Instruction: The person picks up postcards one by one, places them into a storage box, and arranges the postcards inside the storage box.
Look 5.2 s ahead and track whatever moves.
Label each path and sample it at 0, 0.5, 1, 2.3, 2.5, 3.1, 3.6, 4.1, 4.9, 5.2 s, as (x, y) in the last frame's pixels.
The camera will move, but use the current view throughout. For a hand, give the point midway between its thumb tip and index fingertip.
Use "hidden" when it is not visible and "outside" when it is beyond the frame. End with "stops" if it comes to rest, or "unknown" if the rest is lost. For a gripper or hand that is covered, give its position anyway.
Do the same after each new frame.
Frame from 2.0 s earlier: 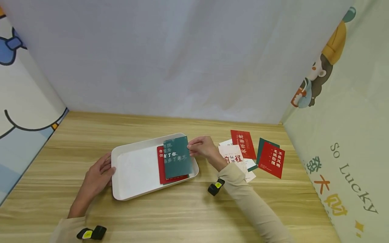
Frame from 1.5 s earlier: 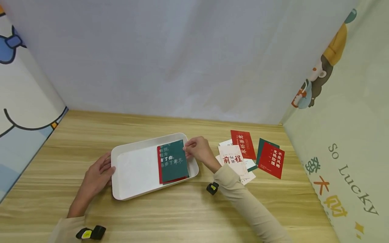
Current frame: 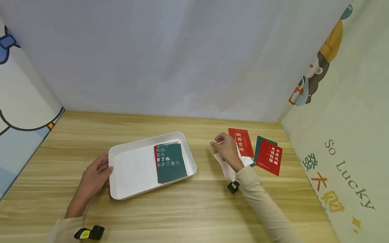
pink postcard with red 前程 lettering: (226, 167) (226, 167) (226, 167) (232, 160) (234, 161) (232, 164) (231, 163) (229, 157) (212, 155) (205, 154)
right hand: (210, 140) (224, 140) (232, 143) (231, 147) (233, 147) (233, 148) (232, 148) (231, 142) (217, 139) (210, 138)

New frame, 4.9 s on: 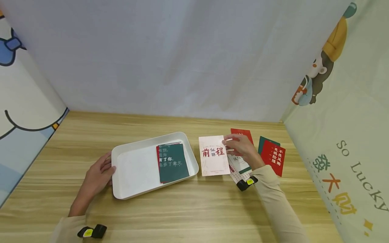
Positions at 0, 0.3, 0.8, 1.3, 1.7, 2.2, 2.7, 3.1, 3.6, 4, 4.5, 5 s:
pink postcard with red 前程 lettering: (214, 156) (206, 154) (194, 153) (181, 153) (178, 157) (177, 159) (167, 162) stops
right hand: (219, 139) (211, 139) (201, 137) (189, 137) (185, 137) (185, 139) (188, 140) (202, 140) (217, 145) (224, 145) (239, 141) (242, 141)

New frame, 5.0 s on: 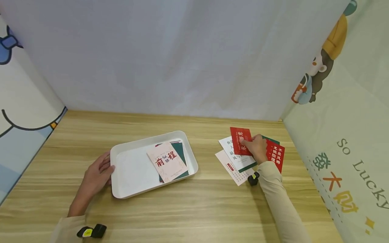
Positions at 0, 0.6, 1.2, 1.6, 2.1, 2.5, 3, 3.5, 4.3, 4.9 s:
red postcard with 永怀善意 lettering: (242, 141) (242, 142) (241, 144) (240, 146) (234, 143) (222, 139) (198, 141) (180, 148) (176, 159) (173, 161)
right hand: (241, 139) (242, 142) (245, 143) (244, 143) (239, 140) (228, 137) (206, 138) (189, 144) (186, 148) (200, 148)

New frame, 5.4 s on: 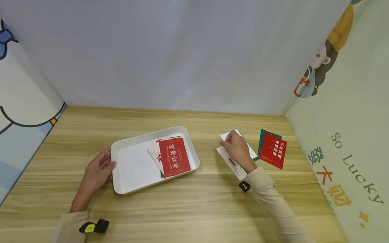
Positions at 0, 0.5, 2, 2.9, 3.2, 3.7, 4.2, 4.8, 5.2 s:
red postcard with 不畏风雨 lettering: (274, 151) (274, 151) (273, 150) (272, 152) (272, 152) (272, 152) (267, 149) (249, 148) (239, 147)
right hand: (220, 141) (236, 140) (272, 145) (275, 150) (276, 149) (278, 148) (272, 143) (254, 140) (244, 139)

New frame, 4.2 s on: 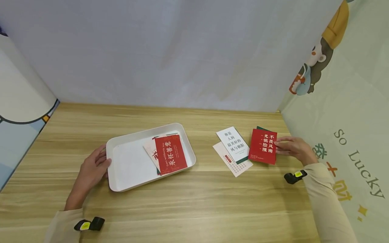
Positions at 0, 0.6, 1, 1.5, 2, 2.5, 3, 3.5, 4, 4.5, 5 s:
red postcard with 不畏风雨 lettering: (263, 146) (246, 145) (235, 144) (221, 142) (203, 141) (186, 143) (176, 148) (173, 151) (173, 153) stops
right hand: (268, 141) (250, 138) (240, 137) (228, 134) (211, 133) (195, 133) (185, 137) (181, 138) (182, 138) (188, 136) (201, 134)

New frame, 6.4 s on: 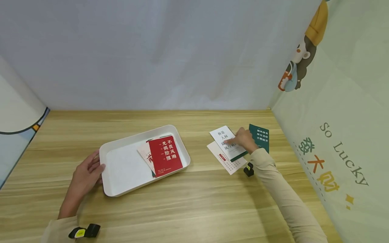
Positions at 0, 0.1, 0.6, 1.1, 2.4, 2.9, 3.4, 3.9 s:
right hand: (226, 140) (226, 141) (228, 139) (231, 138) (234, 142) (233, 140) (233, 138) (234, 135)

